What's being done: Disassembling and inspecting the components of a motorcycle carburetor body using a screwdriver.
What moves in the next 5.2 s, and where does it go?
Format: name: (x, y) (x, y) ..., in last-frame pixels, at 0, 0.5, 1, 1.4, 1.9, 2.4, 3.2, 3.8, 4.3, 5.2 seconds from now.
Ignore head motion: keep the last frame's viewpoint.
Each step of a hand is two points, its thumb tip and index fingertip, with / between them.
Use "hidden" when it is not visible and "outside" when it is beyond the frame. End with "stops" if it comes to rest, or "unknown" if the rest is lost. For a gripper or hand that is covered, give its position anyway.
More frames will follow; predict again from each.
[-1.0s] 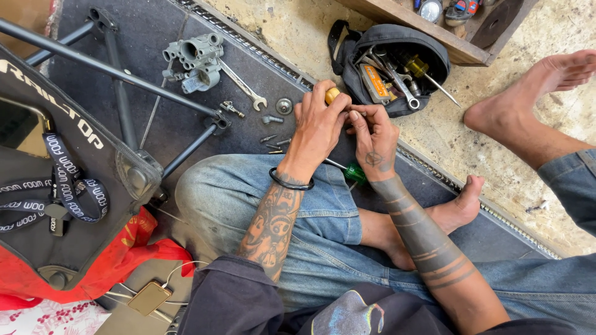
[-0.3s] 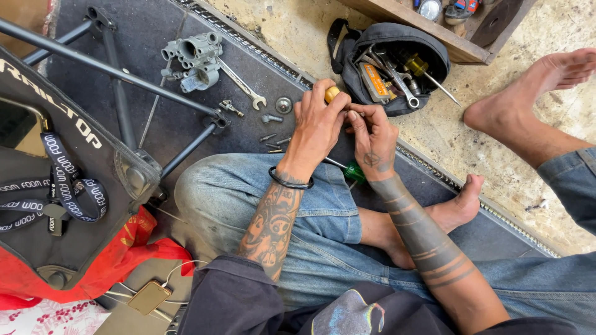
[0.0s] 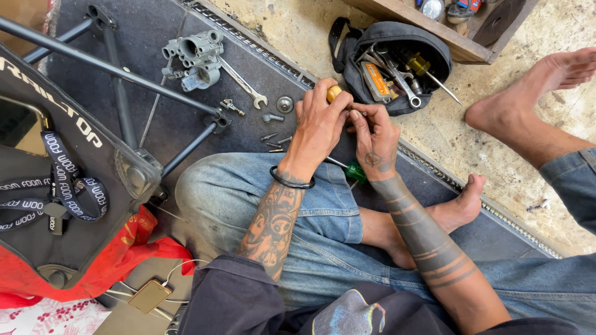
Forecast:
large silver combination wrench: (402, 84) (402, 84) (402, 84) (402, 84) (400, 71) (405, 91) (378, 121) (374, 120) (373, 124) (367, 122)
right hand: (353, 110)/(353, 105) (354, 110)/(353, 105) (354, 110)/(354, 105) (410, 77)/(411, 67) (406, 84)/(412, 80) (428, 116)/(415, 116) (395, 149)/(385, 143) (396, 148)/(385, 141) (394, 152)/(386, 145) (386, 145)/(385, 137)

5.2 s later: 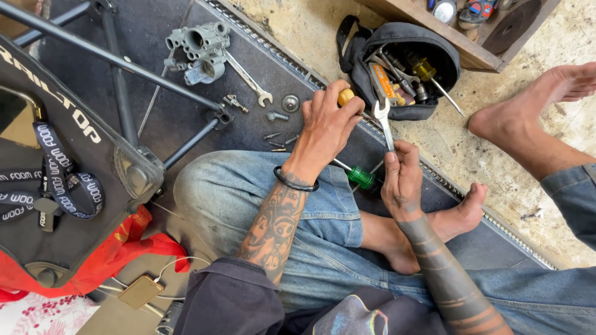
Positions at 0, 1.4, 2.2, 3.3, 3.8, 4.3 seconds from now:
carburetor part with yellow float: (346, 99) (343, 121) (325, 132) (328, 105) (340, 117) (398, 198)
large silver combination wrench: (386, 130) (408, 109) (398, 131) (358, 162) (350, 173) (333, 208)
thin metal pin: (367, 117) (344, 133) hidden (267, 89) stops
left hand: (360, 117)/(357, 113) (344, 136)/(344, 119) (296, 119)/(292, 116) (325, 138)/(320, 97) (342, 143)/(334, 115) (425, 245)/(396, 192)
right hand: (391, 152)/(390, 143) (400, 132)/(401, 128) (396, 144)/(396, 140) (366, 166)/(365, 154) (358, 168)/(358, 152) (442, 212)/(445, 188)

